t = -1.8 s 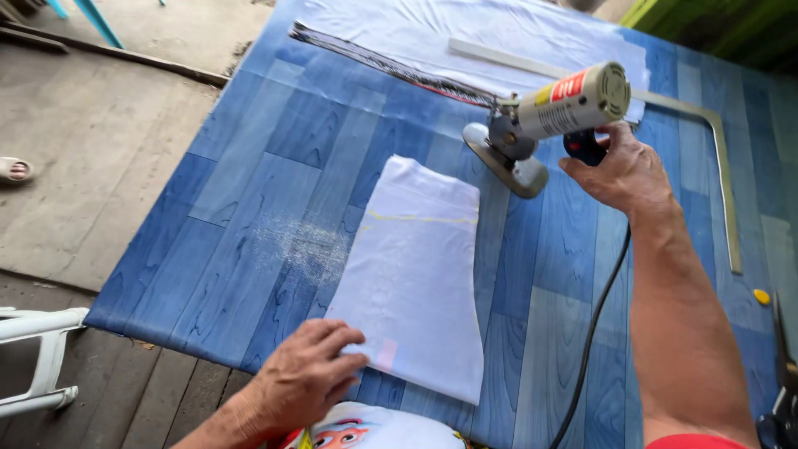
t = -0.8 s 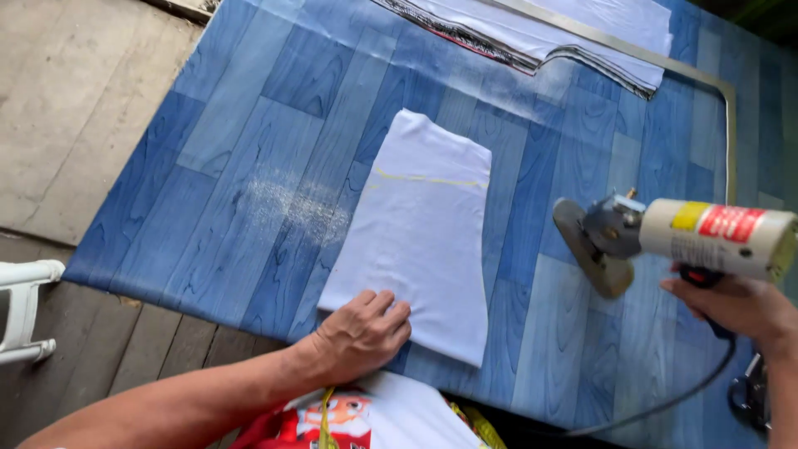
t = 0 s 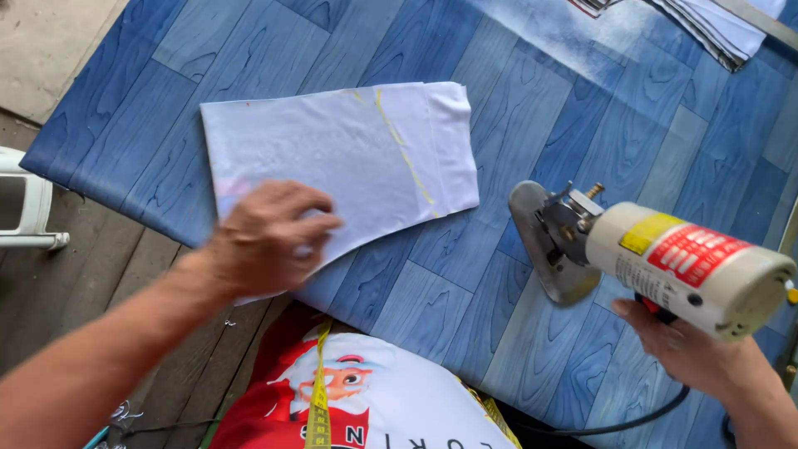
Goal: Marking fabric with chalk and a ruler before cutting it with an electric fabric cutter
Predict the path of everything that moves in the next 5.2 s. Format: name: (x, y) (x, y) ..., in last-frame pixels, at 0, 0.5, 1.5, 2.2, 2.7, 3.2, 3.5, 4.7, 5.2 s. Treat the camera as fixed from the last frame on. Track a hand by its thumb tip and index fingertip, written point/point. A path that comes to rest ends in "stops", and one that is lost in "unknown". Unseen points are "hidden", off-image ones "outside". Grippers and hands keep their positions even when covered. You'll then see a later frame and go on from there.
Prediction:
electric fabric cutter: (636, 256) (608, 331) (586, 307) (595, 329) (569, 325) (555, 310) (558, 311) (566, 310) (565, 306)
left hand: (323, 232)/(335, 227) (424, 221)/(410, 222) (350, 207)/(348, 196) (357, 211)/(351, 197) (408, 204)/(405, 218) (417, 230)/(398, 219) (376, 216)/(365, 202) stops
right hand: (619, 318)/(637, 301) (584, 389)/(604, 334) (588, 377)/(590, 336) (581, 385)/(603, 348) (576, 378)/(561, 354) (537, 385)/(551, 324) (534, 384)/(546, 332) (540, 371)/(531, 343) (553, 364)/(528, 342)

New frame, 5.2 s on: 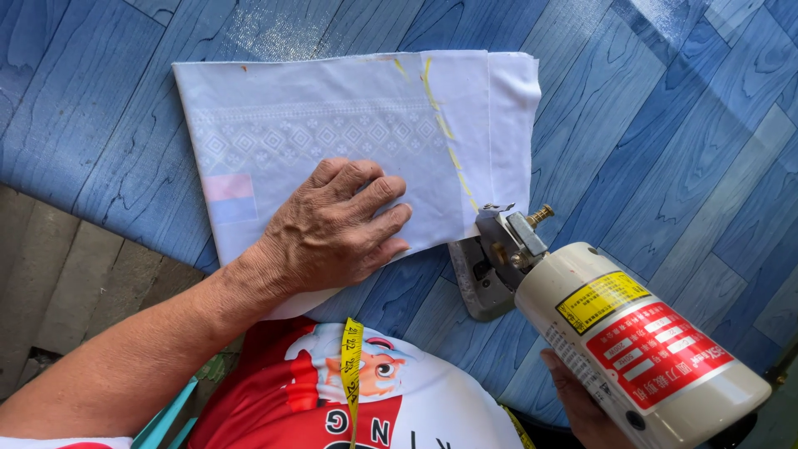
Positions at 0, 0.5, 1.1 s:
electric fabric cutter: (596, 322) (586, 312) (582, 289)
left hand: (409, 237)/(399, 213) (405, 233)/(395, 212) (386, 177)/(387, 141)
right hand: (570, 375)/(553, 359) (577, 371)/(538, 351) (565, 341)/(552, 313)

